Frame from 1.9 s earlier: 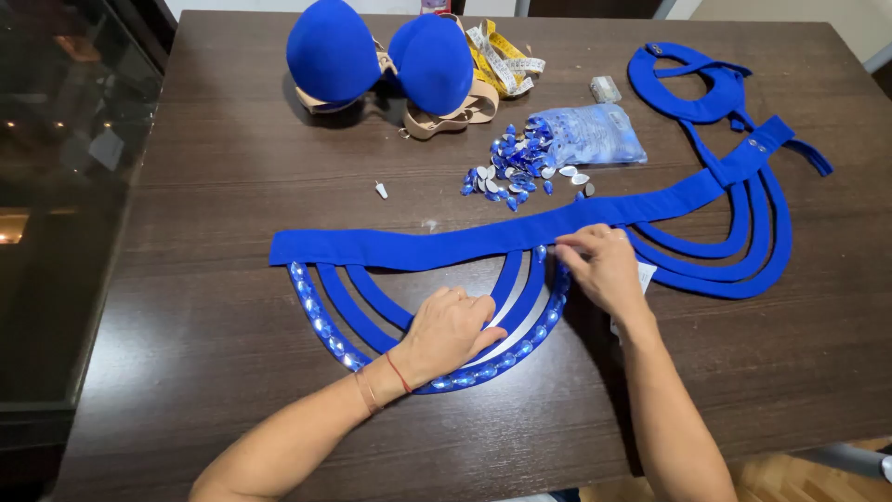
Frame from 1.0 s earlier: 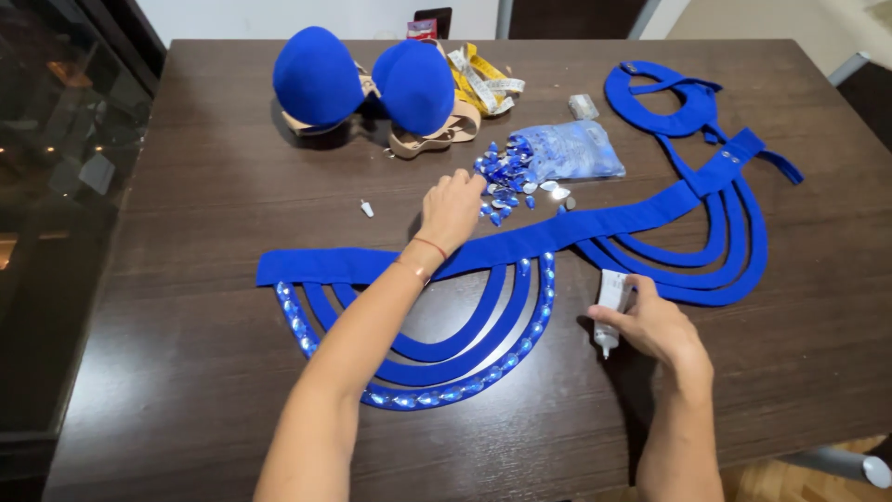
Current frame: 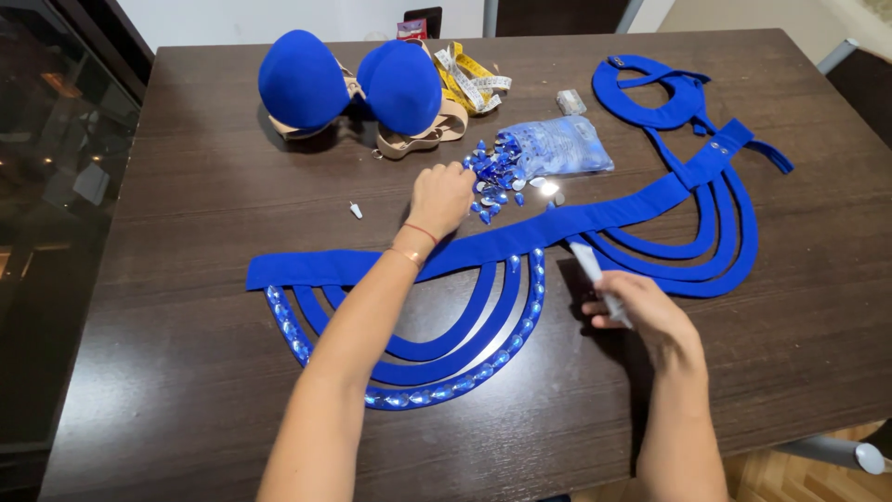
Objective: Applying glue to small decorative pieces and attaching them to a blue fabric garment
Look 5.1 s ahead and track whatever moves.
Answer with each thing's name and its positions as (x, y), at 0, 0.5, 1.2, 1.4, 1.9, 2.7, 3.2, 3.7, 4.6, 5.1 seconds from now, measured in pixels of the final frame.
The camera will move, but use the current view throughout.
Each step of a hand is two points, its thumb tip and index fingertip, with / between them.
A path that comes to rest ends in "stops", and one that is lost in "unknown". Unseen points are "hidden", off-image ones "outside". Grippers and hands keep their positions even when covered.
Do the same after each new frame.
glue tube: (599, 279) (576, 264) (548, 275) (549, 276) (584, 290) (569, 329) (570, 332) (569, 333) (572, 338) (574, 339)
left hand: (467, 187)/(466, 183) (486, 281)/(493, 283) (495, 293)/(501, 287) (500, 300)/(505, 286) (503, 310)/(503, 285) stops
right hand: (594, 283)/(590, 280) (572, 250)/(558, 254) (547, 264)/(525, 268) (545, 264)/(524, 270) (555, 278)/(559, 266) (516, 303)/(537, 298) (524, 305)/(545, 303) (527, 302)/(547, 303) stops

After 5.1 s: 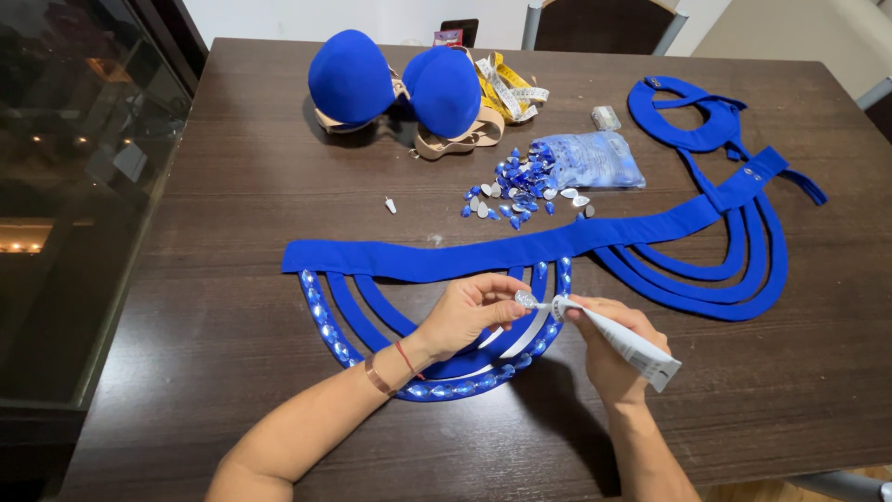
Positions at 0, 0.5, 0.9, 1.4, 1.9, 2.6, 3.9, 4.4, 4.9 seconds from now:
glue tube: (617, 336) (640, 298) (635, 307) stops
blue teardrop rhinestone: (524, 298) (519, 295) (517, 301) (532, 299) (546, 297) (541, 286) stops
left hand: (527, 308)/(529, 287) (520, 303)/(520, 284) (518, 304)/(516, 297) (518, 329)/(520, 320) (516, 318)/(515, 299) (506, 331)/(503, 315) (508, 328)/(500, 315) (507, 327)/(500, 320) (469, 265)/(451, 260)
right hand: (562, 310)/(583, 312) (612, 305)/(665, 265) (609, 311)/(651, 247) (525, 335)/(515, 321) (556, 302)/(560, 281) (542, 298)/(545, 277) (584, 285)/(577, 273) (551, 300)/(543, 289) (619, 301)/(660, 280)

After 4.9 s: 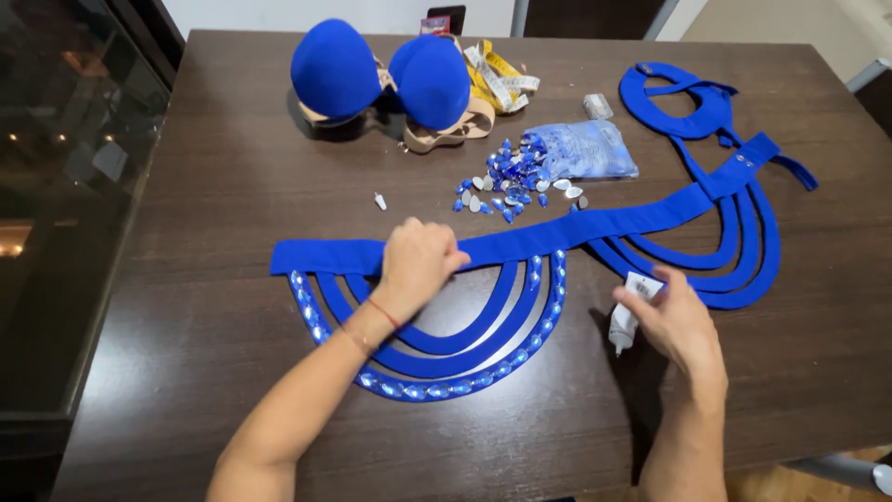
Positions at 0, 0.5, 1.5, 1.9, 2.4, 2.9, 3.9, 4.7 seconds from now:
glue tube: (630, 310) (640, 306) (562, 278) (569, 283) (570, 293) (630, 279) (611, 321) (612, 319)
blue teardrop rhinestone: hidden hidden hidden hidden hidden (523, 313) (537, 331) (538, 334)
left hand: (462, 261)/(444, 257) (479, 191)/(472, 196) (524, 301)/(522, 285) (526, 322)/(529, 300) (525, 327)/(520, 312) (521, 326)/(505, 283) (533, 341)/(509, 306) (534, 345)/(511, 311)
right hand: (615, 294)/(655, 271) (611, 312)/(657, 279) (566, 269)/(537, 267) (572, 274)/(549, 272) (563, 285)/(544, 279) (636, 273)/(636, 259) (693, 295)/(620, 318) (694, 291)/(621, 317)

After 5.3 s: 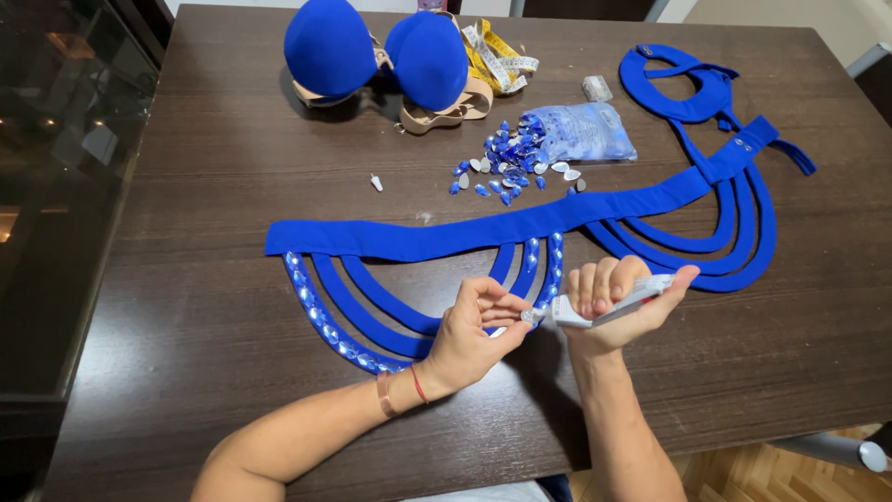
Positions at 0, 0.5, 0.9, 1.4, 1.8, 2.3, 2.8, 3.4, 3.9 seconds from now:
glue tube: (609, 300) (613, 303) (616, 302) (624, 300) (631, 292) (608, 286) (639, 317) stops
blue teardrop rhinestone: (531, 317) (529, 317) (529, 317) (530, 314) (531, 314) (512, 297) (516, 324) hidden hidden
left hand: (526, 327)/(502, 297) (526, 326)/(500, 297) (526, 325)/(500, 297) (524, 324)/(499, 297) (526, 324)/(499, 295) (510, 307)/(485, 273) (514, 330)/(493, 284) (509, 388)/(510, 333) (506, 379)/(506, 319)
right hand: (692, 277)/(618, 301) (694, 281)/(622, 306) (695, 279)/(624, 304) (704, 281)/(633, 301) (709, 266)/(638, 284) (600, 276)/(606, 281) (583, 321)/(588, 278) (522, 397)/(511, 376) (532, 397)/(504, 346)

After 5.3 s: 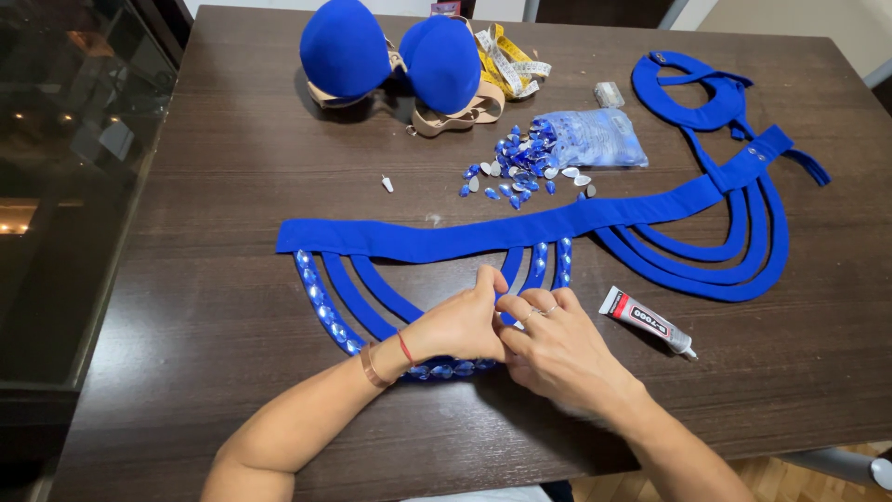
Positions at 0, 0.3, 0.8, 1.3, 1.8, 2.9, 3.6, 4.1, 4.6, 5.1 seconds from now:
blue teardrop rhinestone: hidden hidden hidden (537, 307) (532, 284) stops
left hand: (511, 359)/(500, 299) (510, 353)/(497, 294) (506, 347)/(499, 294) (503, 319)/(489, 265) (494, 315)/(500, 298) (527, 316)/(528, 286) (521, 322)/(508, 304) (518, 321)/(507, 308) (525, 314)/(516, 293) (523, 315)/(517, 289)
right hand: (517, 354)/(510, 336) (509, 349)/(511, 342) (506, 345)/(516, 345) (540, 314)/(551, 291) (528, 296)/(539, 280) (550, 300)/(545, 290) (542, 307)/(534, 288) (552, 301)/(543, 289) (546, 306)/(538, 293) (543, 304)/(535, 293)

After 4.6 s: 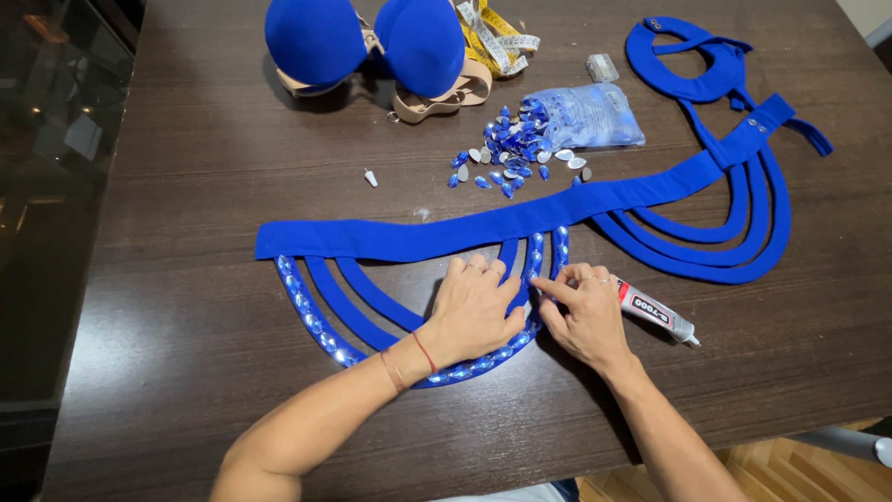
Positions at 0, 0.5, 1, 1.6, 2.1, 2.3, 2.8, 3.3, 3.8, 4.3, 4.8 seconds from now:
glue tube: (652, 310) (652, 310) (652, 310) (652, 310) (646, 305) (646, 300) (656, 248) (598, 280) (587, 327) (591, 342) (595, 345)
left hand: (522, 310)/(511, 288) (519, 311)/(513, 283) (514, 312)/(502, 298) (457, 203)/(454, 194) (464, 165)/(456, 160) (460, 166)/(459, 163) (493, 234)/(495, 230) (509, 298)/(508, 247) (499, 308)/(484, 235) stops
right hand: (543, 299)/(535, 286) (540, 297)/(531, 286) (560, 283)/(551, 269) (605, 295)/(623, 250) (635, 332)/(642, 289) (646, 322)/(643, 296) (623, 244)/(619, 243) (558, 260)/(553, 253) (530, 295)/(549, 289) (530, 297)/(554, 295) (536, 297)/(556, 302)

